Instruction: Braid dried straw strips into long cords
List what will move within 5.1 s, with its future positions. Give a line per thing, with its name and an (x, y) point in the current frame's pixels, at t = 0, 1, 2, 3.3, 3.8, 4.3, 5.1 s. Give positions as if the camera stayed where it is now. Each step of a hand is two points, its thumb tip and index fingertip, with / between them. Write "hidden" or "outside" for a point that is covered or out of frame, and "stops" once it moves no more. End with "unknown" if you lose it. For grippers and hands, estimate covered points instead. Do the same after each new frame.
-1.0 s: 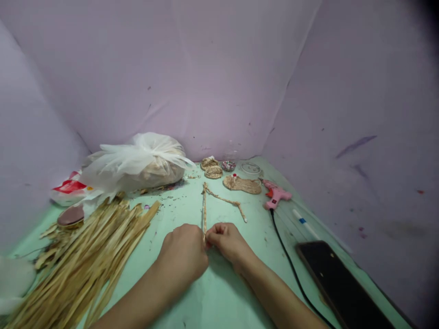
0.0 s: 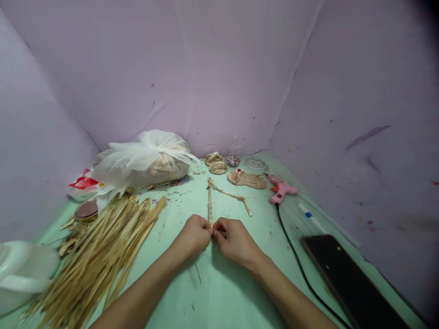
left hand: (209, 235)/(207, 240) (211, 238)/(207, 240) (211, 233)/(211, 238) (208, 225)/(210, 220) (207, 240)/(206, 244) (211, 241)/(205, 240) (216, 241)/(211, 244)
right hand: (216, 234)/(214, 237) (221, 220)/(219, 229) (211, 227)/(214, 230) (212, 234)/(216, 239) (220, 237)/(217, 239) (220, 250)/(215, 251) (217, 229)/(213, 236)

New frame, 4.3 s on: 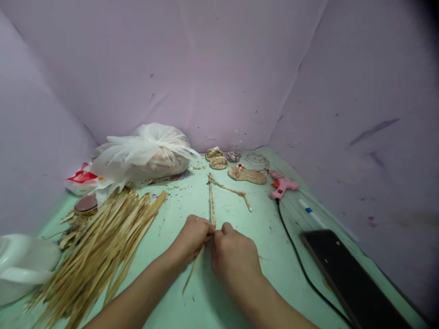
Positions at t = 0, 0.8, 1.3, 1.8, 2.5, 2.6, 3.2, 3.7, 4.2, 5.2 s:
left hand: (212, 235)/(206, 234) (217, 235)/(212, 238) (207, 235)/(203, 243) unknown
right hand: (220, 243)/(216, 245) (217, 223)/(214, 231) (213, 231)/(215, 235) (212, 231)/(214, 233) (218, 234)/(216, 238) (221, 235)/(217, 238) (213, 253)/(209, 251) (214, 235)/(214, 238) (213, 234)/(217, 235) (223, 242)/(217, 239)

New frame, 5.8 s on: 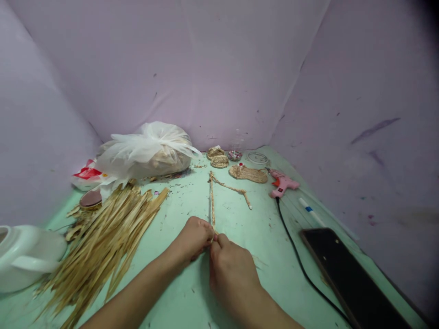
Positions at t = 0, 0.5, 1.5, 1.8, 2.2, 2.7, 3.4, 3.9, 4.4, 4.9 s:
left hand: (213, 236)/(210, 240) (215, 234)/(210, 239) (208, 242)/(207, 253) (219, 266)/(220, 271) (218, 231)/(219, 238) (210, 238)/(206, 244) (216, 239)/(212, 244) (211, 240)/(205, 248) (221, 259)/(219, 268) (213, 238)/(213, 246)
right hand: (214, 260)/(209, 255) (218, 225)/(213, 232) (213, 232)/(213, 235) (213, 230)/(215, 234) (213, 229)/(215, 233) (222, 238)/(220, 240) (221, 226)/(223, 237) (215, 236)/(216, 238) (212, 233)/(215, 236) (213, 238)/(214, 238)

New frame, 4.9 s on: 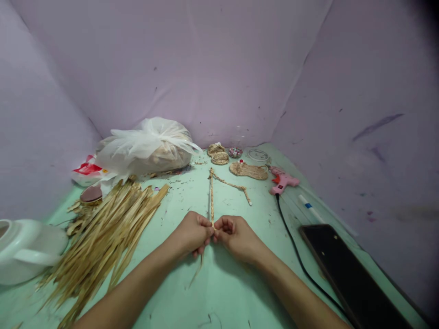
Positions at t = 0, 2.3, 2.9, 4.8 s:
left hand: (214, 234)/(214, 241) (213, 235)/(207, 239) (214, 236)/(210, 241) (221, 255)/(225, 257)
right hand: (214, 234)/(214, 234) (220, 220)/(212, 225) (221, 238)/(220, 246) (216, 231)/(220, 235)

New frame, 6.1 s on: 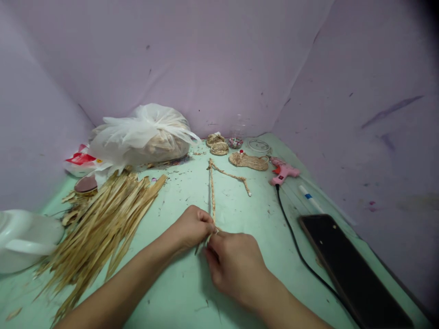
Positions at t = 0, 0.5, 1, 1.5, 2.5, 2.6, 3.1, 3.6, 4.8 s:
long dried straw strip: hidden hidden hidden hidden (180, 250) (178, 254) (203, 264) (204, 280) (236, 276)
wide flat straw strip: hidden hidden hidden hidden (159, 234) (159, 234) (159, 234) (159, 234) (201, 296)
left hand: (214, 232)/(211, 236) (212, 231)/(207, 235) (190, 215)/(192, 220) (153, 184)/(158, 185) (203, 229)/(205, 230) (205, 229)/(206, 229) (207, 231)/(207, 239) (214, 234)/(213, 239) (215, 258)/(208, 262)
right hand: (209, 251)/(210, 251) (213, 224)/(215, 230) (210, 225)/(215, 232) (210, 224)/(215, 232) (211, 223)/(213, 228) (211, 222)/(213, 227) (213, 224)/(213, 229) (214, 221)/(214, 224) (215, 217)/(218, 223)

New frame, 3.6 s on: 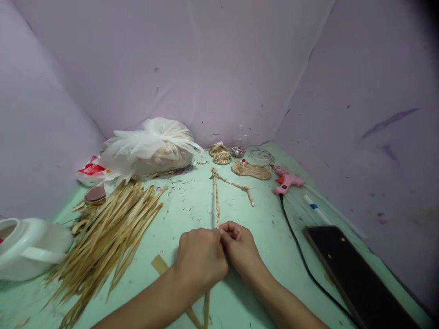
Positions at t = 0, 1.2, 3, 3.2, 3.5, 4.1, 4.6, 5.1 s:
long dried straw strip: (207, 297) (240, 294) (247, 289) (248, 289) (243, 287) (241, 284) (239, 287) (232, 283)
wide flat straw strip: (184, 304) (202, 311) hidden hidden hidden hidden hidden hidden
left hand: (217, 248)/(217, 253) (218, 274)/(211, 278) unknown

